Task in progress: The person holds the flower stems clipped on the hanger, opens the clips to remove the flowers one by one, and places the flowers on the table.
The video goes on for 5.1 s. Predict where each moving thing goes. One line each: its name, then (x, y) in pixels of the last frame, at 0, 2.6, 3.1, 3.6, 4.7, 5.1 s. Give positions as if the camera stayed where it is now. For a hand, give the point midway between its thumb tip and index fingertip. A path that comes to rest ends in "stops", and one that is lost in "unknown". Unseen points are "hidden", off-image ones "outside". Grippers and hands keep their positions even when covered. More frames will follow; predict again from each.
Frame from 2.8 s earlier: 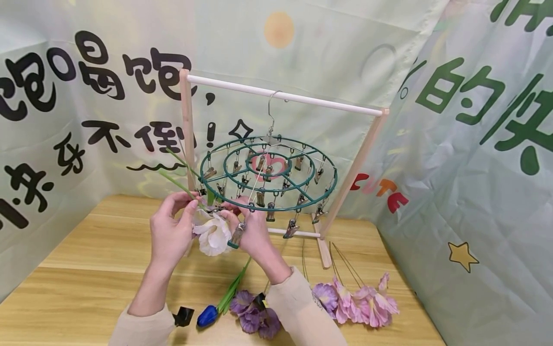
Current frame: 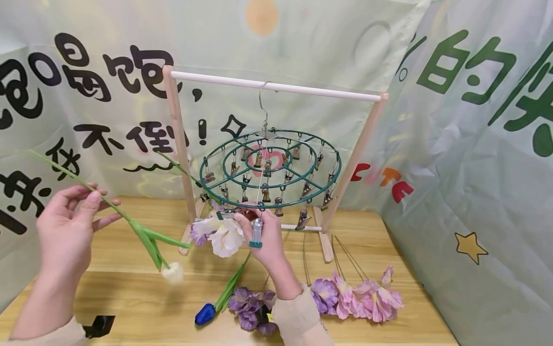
cream tulip with green stem: (134, 225) hidden hidden (204, 269) stops
right hand: (240, 212) (241, 214) (237, 216) (239, 214) (231, 219) (225, 217)

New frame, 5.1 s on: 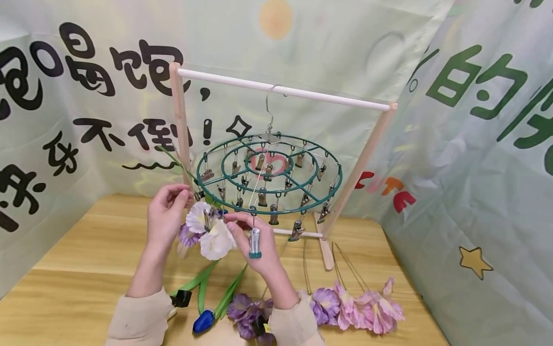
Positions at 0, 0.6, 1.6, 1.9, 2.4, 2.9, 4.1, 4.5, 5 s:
white iris flower: (215, 237) (215, 237) (224, 235) (225, 235) (227, 241) (225, 240) (222, 237) stops
left hand: (190, 190) (206, 197) (217, 209) (219, 211) (221, 214) (225, 210) stops
right hand: (230, 222) (233, 199) (220, 189) (219, 191) (219, 193) (235, 194) (240, 198) stops

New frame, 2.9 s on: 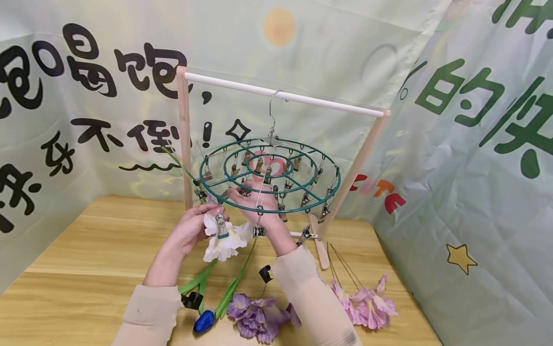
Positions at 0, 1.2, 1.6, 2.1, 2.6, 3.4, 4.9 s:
white iris flower: (225, 240) (222, 237) (220, 237) (219, 238) (222, 242) (211, 258) (100, 292)
round green clip hanger: (270, 176) (272, 175) (272, 175) (273, 175) (276, 176) (279, 176) (281, 177)
left hand: (226, 210) (226, 210) (225, 210) (225, 210) (228, 214) (225, 233) (135, 258)
right hand: (236, 194) (241, 198) (240, 197) (241, 196) (248, 197) (253, 197) (257, 198)

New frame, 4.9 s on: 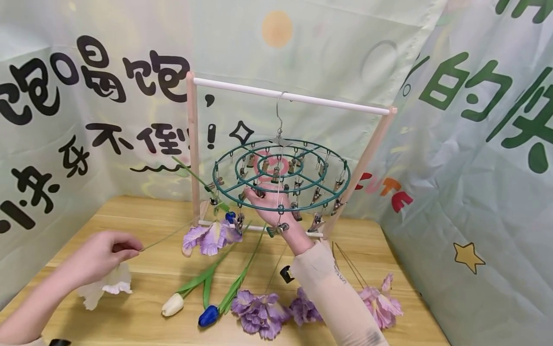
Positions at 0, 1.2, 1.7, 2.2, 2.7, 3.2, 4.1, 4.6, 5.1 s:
white iris flower: (109, 284) (129, 298) (149, 287) (157, 283) (156, 286) (161, 274) stops
lavender iris flower: (210, 236) (210, 236) (210, 236) (210, 236) (210, 236) (210, 236) (210, 236) (210, 236) (162, 223)
round green clip hanger: (281, 176) (282, 175) (281, 175) (281, 176) (280, 176) (277, 175) (264, 175) stops
left hand: (142, 254) (159, 268) (175, 262) (181, 263) (181, 260) (180, 224) (201, 202) (203, 199) (198, 199)
right hand: (258, 197) (259, 197) (257, 198) (255, 198) (254, 199) (249, 195) (245, 228) (205, 242) (196, 207)

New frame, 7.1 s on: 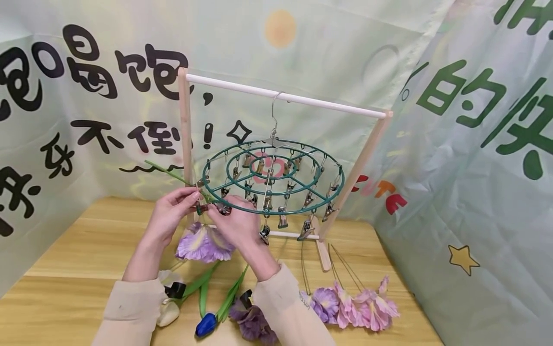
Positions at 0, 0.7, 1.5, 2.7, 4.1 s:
round green clip hanger: (274, 178) (274, 178) (275, 178) (277, 178) (288, 178)
left hand: (203, 193) (202, 194) (203, 194) (199, 194) (191, 199)
right hand: (218, 209) (215, 209) (218, 206) (221, 210) (239, 217)

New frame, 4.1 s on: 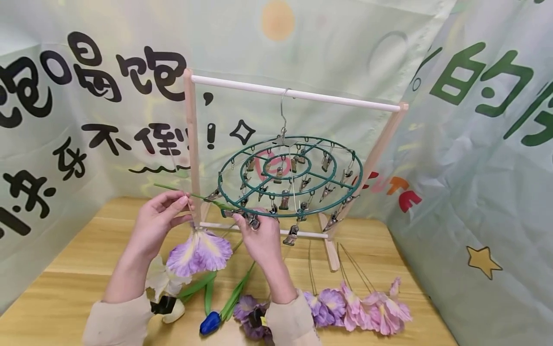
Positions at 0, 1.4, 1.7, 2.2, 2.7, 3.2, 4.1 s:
lavender iris flower: (200, 253) (116, 254) (122, 263) (129, 274) (134, 276) (133, 275) (137, 281)
left hand: (191, 199) (153, 204) (161, 218) (169, 236) (173, 244) (172, 239) (189, 202)

